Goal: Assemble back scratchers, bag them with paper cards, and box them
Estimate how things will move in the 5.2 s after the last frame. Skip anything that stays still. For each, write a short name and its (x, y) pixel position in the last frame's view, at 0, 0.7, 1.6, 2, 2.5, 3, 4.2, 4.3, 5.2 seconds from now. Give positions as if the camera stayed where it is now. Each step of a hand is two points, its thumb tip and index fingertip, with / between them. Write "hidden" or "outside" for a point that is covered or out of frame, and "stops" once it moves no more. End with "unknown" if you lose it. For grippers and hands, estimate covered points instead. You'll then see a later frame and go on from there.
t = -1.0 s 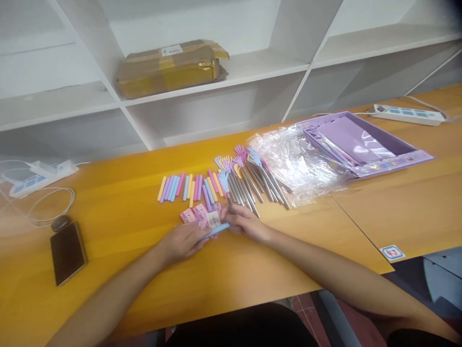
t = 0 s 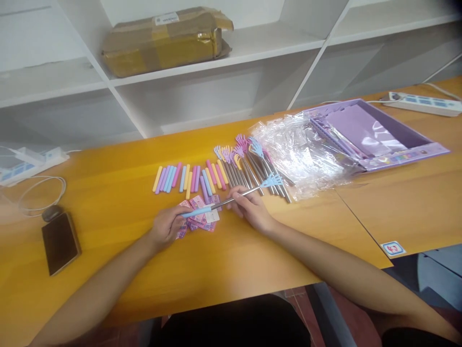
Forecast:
light blue handle grip: (197, 212) (193, 209) (187, 204) (189, 206) (189, 208) (191, 209) (195, 217) (194, 217) hidden
telescopic metal rod with blue claw: (247, 193) (246, 193) (235, 186) (233, 189) (231, 192) (230, 195) (228, 206) (228, 206) (211, 193)
left hand: (181, 218)/(191, 211) (189, 216)/(192, 208) (179, 210)/(183, 202) (183, 212)/(187, 203) (185, 213)/(189, 205) (186, 214)/(190, 206) (190, 224)/(195, 215) (190, 225)/(195, 215) unknown
right hand: (233, 192)/(230, 199) (235, 193)/(226, 199) (261, 164)/(254, 168) (255, 171)/(249, 176) (248, 179)/(246, 186) (241, 188)/(242, 192) (233, 205)/(237, 201) (233, 206)/(237, 201) (227, 194)/(219, 188)

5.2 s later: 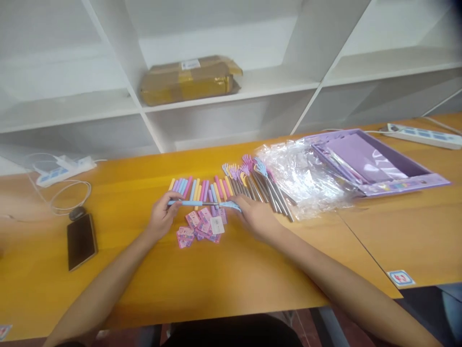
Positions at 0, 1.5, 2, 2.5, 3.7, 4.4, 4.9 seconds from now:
light blue handle grip: hidden (171, 188) (94, 158) (103, 155) (80, 156) (143, 163) (173, 174)
telescopic metal rod with blue claw: (220, 204) (217, 181) (228, 143) (237, 141) (224, 140) (229, 147) (213, 176)
right hand: (235, 206)/(228, 200) (226, 176)/(220, 184) (333, 113)/(334, 132) (341, 117)/(348, 133) (334, 113)/(346, 128) (282, 130)/(287, 138) (219, 170)/(215, 176)

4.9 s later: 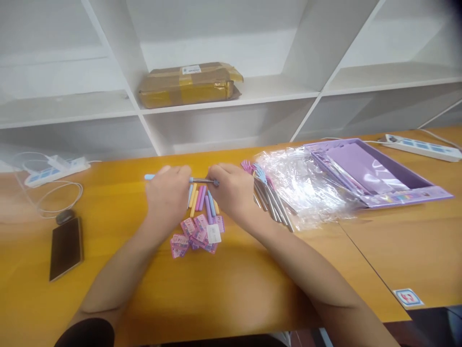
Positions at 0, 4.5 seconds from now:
telescopic metal rod with blue claw: (211, 182) (230, 142)
right hand: (217, 177)/(213, 182) (340, 126)/(359, 137)

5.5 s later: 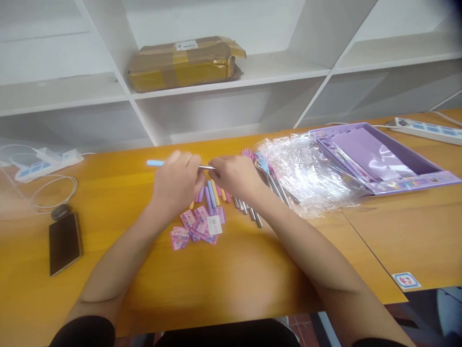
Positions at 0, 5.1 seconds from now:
telescopic metal rod with blue claw: (213, 168) (237, 130)
right hand: (214, 168)/(216, 174) (332, 97)/(330, 117)

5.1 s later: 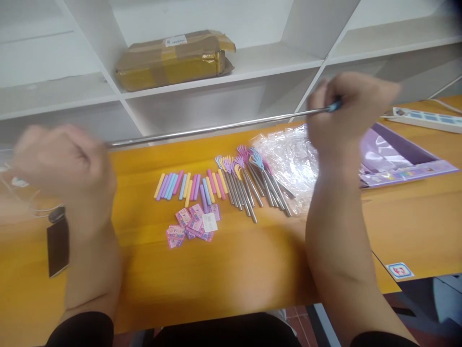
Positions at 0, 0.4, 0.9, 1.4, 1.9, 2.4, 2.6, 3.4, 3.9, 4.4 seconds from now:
light blue handle grip: hidden (152, 166) (183, 177) (201, 174) (190, 168) (193, 165) (191, 165) (189, 164) (194, 166) (240, 153)
telescopic metal rod with blue claw: (227, 126) (199, 170) (218, 160) (233, 150) (223, 141) (214, 138) (212, 136) (206, 125) (210, 120) (229, 98)
clear plastic bag: hidden hidden hidden hidden (306, 170) (310, 144) (313, 124) (179, 123) (188, 135) (168, 148)
right hand: (320, 89)/(318, 110) (198, 167)/(199, 173) (224, 155)/(221, 158) (239, 142)/(232, 129) (301, 159)/(314, 155) unknown

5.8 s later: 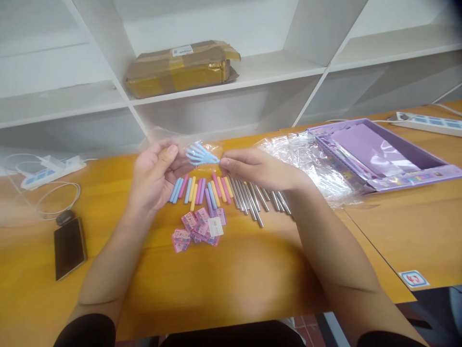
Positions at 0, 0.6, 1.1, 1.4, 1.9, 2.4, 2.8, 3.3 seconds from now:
light blue handle grip: (260, 171) (255, 175) (248, 176) (215, 164) (208, 162) (191, 153) (190, 154) (188, 157)
telescopic metal rod with blue claw: (213, 159) (209, 162) (204, 159) (164, 141) (159, 140) (141, 131) (149, 131) (144, 122)
clear plastic bag: (184, 147) (176, 153) (173, 144) (143, 135) (149, 136) (133, 131) (151, 132) (143, 122)
left hand: (180, 142)/(176, 146) (205, 163)/(198, 156) (203, 160)/(207, 161) (165, 137)/(174, 143) (189, 149)/(198, 155) (176, 141)/(186, 146) (197, 153)/(204, 160) (205, 162)/(209, 169)
right hand: (218, 160)/(231, 177) (214, 164)/(210, 142) (207, 169)/(203, 145) (206, 168)/(212, 175) (201, 165)/(207, 177) (210, 161)/(216, 173) (202, 170)/(216, 162) (210, 171)/(202, 157)

